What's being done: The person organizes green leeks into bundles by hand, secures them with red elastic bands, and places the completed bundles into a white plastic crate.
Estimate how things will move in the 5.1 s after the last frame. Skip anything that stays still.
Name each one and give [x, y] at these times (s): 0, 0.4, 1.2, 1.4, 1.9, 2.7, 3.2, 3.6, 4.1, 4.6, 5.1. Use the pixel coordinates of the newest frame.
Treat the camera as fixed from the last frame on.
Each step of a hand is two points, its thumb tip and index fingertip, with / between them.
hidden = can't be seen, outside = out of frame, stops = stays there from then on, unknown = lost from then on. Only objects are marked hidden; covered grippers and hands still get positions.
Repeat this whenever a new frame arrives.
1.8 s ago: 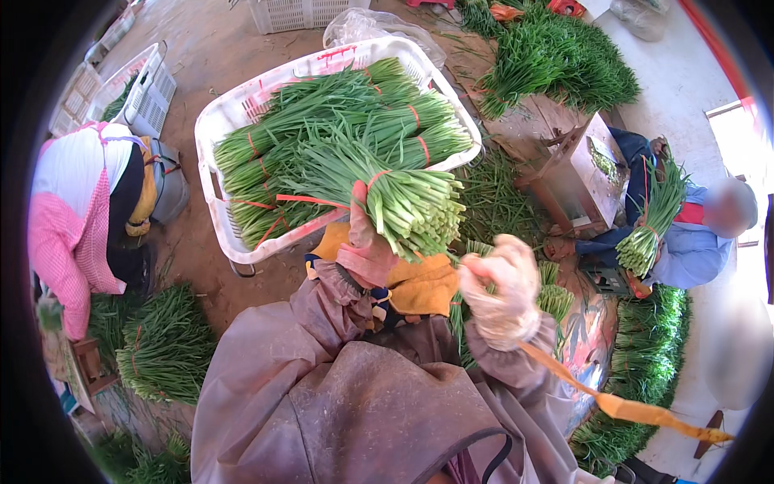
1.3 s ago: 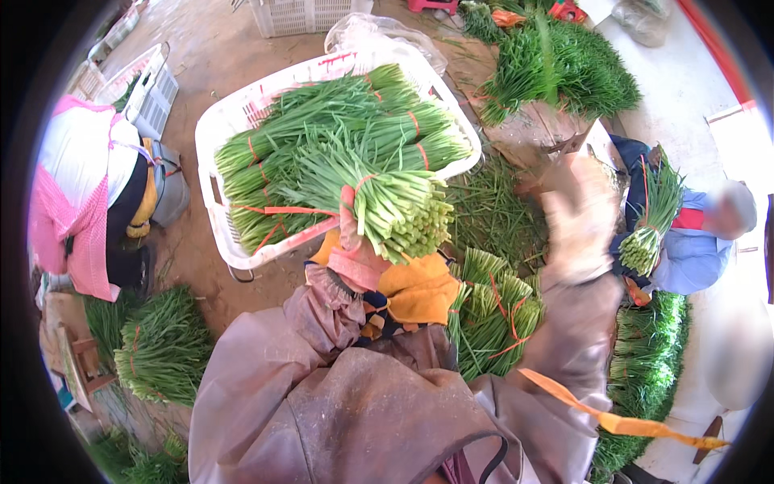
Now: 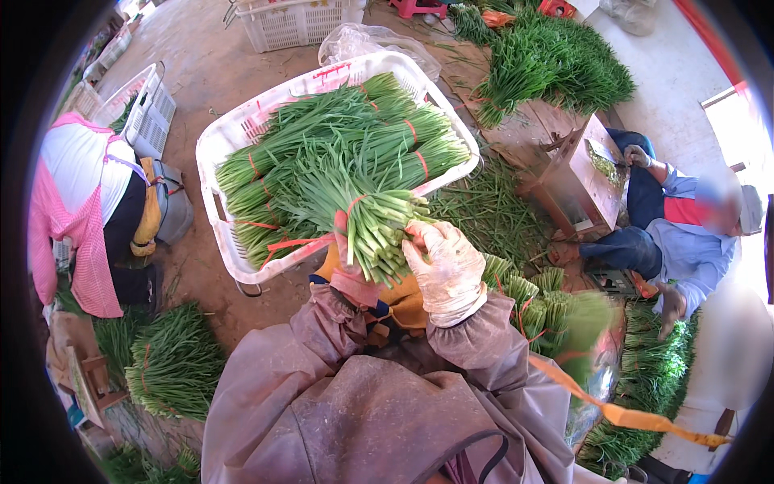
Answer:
bundle of green leeks tied with a red band: [357, 212] [354, 218] [359, 219] [356, 218] [358, 222] [353, 219] [357, 221] [345, 220] [344, 216] [330, 215] [327, 215]
left hand: [337, 210]/[383, 192] [336, 219]/[385, 205] [339, 220]/[383, 210] [336, 221]/[378, 209] [336, 220]/[378, 210] [333, 222]/[377, 215] [335, 225]/[367, 211] [371, 236]/[371, 208] [336, 220]/[362, 202] [328, 214]/[353, 192] [329, 206]/[357, 189]
right hand: [409, 244]/[411, 228] [406, 254]/[410, 239] [403, 263]/[408, 253] [401, 258]/[405, 255] [635, 263]/[656, 264] [394, 241]/[391, 235] [564, 208]/[578, 183] [442, 238]/[446, 224] [387, 299]/[396, 295] [313, 345]/[313, 342] [312, 365]/[304, 349]

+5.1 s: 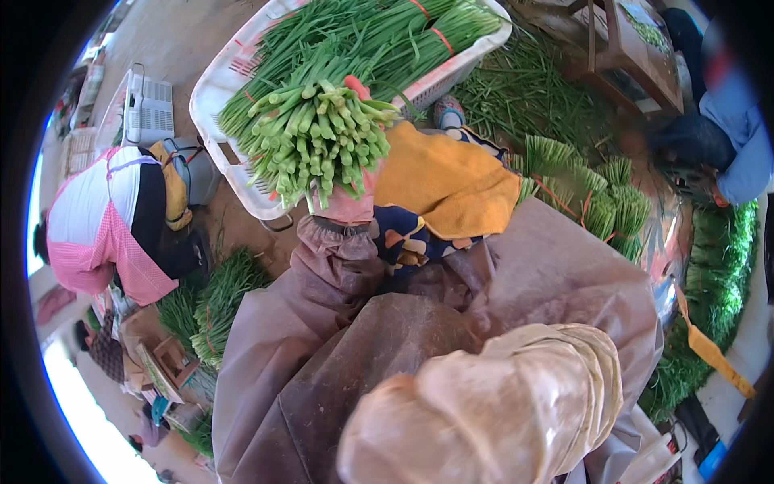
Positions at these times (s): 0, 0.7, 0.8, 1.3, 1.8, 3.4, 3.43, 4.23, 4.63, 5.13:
bundle of green leeks tied with a red band: [314, 126] [323, 123] [321, 122] [328, 112] [330, 107] [342, 99] [343, 99] [345, 97] [346, 104] [313, 85]
left hand: [312, 115]/[343, 85] [317, 126]/[326, 95] [319, 126]/[322, 94] [364, 116]/[349, 83] [339, 111]/[357, 74] [306, 103]/[364, 63] [306, 105]/[361, 63] [297, 117]/[358, 68] [327, 106]/[376, 80] [361, 135]/[390, 104]
right hand: [302, 323]/[289, 306] [388, 129]/[368, 99] [382, 117]/[379, 103] [399, 119]/[405, 103] [467, 71]/[475, 79] [413, 126]/[414, 104] [413, 126]/[412, 106] unknown

